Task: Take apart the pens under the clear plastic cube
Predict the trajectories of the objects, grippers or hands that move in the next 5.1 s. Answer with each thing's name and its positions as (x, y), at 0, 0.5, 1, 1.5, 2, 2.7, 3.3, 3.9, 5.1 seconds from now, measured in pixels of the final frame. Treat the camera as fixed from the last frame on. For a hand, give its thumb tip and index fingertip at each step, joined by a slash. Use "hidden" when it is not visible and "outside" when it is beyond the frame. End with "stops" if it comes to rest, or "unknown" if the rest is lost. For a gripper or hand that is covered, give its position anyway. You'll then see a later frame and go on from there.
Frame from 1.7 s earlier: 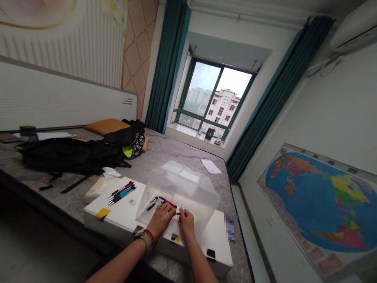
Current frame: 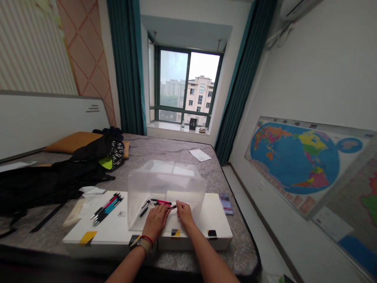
right hand: (178, 200)/(177, 212) (178, 200)/(178, 212) (179, 200)/(177, 211) (179, 201)/(177, 211) (178, 203)/(176, 209) (178, 204)/(176, 206) (177, 205)/(177, 201) (178, 202)/(177, 207) (174, 204)/(171, 215)

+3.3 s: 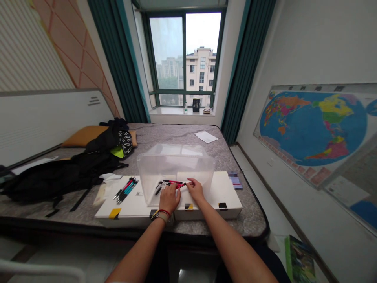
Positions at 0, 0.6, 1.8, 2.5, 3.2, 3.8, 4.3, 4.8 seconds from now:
right hand: (187, 183)/(187, 180) (188, 181)/(188, 186) (184, 183)/(183, 192) (184, 183)/(184, 189) (185, 182)/(186, 190) (184, 183)/(185, 190) (186, 184)/(187, 183) (187, 184)/(186, 186)

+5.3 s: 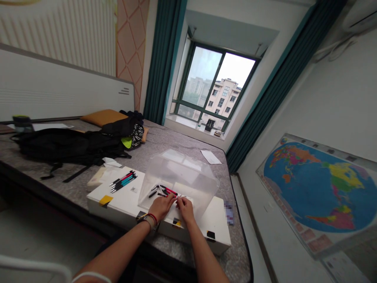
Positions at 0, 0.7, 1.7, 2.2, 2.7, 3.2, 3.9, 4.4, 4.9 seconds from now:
right hand: (179, 197)/(176, 205) (183, 195)/(181, 205) (181, 198)/(182, 196) (181, 197)/(181, 196) (182, 196)/(180, 202) (184, 195)/(182, 201) (180, 198)/(181, 197) stops

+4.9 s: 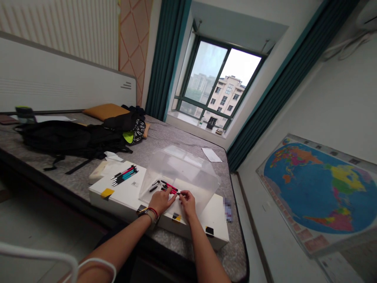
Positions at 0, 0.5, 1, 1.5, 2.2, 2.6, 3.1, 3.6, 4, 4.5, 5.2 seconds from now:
left hand: (176, 195)/(172, 191) (176, 193)/(171, 192) (173, 191)/(169, 189) (176, 192)/(169, 189) (176, 193)/(170, 190) (174, 191)/(169, 190) (174, 190)/(168, 189) (175, 192)/(170, 191) (173, 190)/(169, 189) (176, 193)/(171, 191) (170, 189)/(168, 187)

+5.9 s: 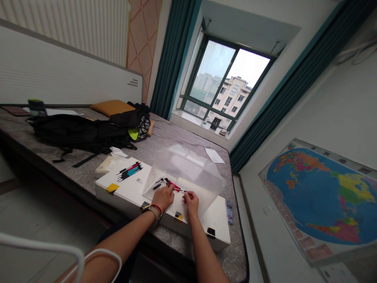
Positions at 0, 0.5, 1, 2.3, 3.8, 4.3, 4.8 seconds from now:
left hand: (172, 191)/(174, 189) (175, 191)/(173, 188) (174, 190)/(174, 186) (176, 193)/(175, 192) (175, 188)/(175, 184) (175, 191)/(176, 190) (157, 199)/(161, 196)

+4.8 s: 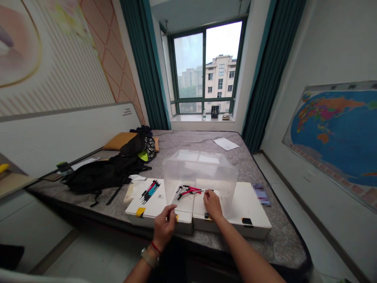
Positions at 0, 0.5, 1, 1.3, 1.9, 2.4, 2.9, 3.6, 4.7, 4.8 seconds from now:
teal pen: (151, 192) (156, 187) (155, 186) (153, 189) (198, 195) (200, 197) stops
left hand: (178, 209)/(182, 205) (159, 193)/(157, 191) (156, 192)/(154, 192) (153, 193)/(150, 195) (197, 199)/(197, 198) (199, 199)/(198, 197) stops
right hand: (207, 195)/(204, 195) (208, 195)/(204, 196) (208, 196)/(205, 195) (208, 195)/(205, 195) (211, 188)/(207, 199) (207, 189)/(207, 199) (209, 187)/(208, 199) stops

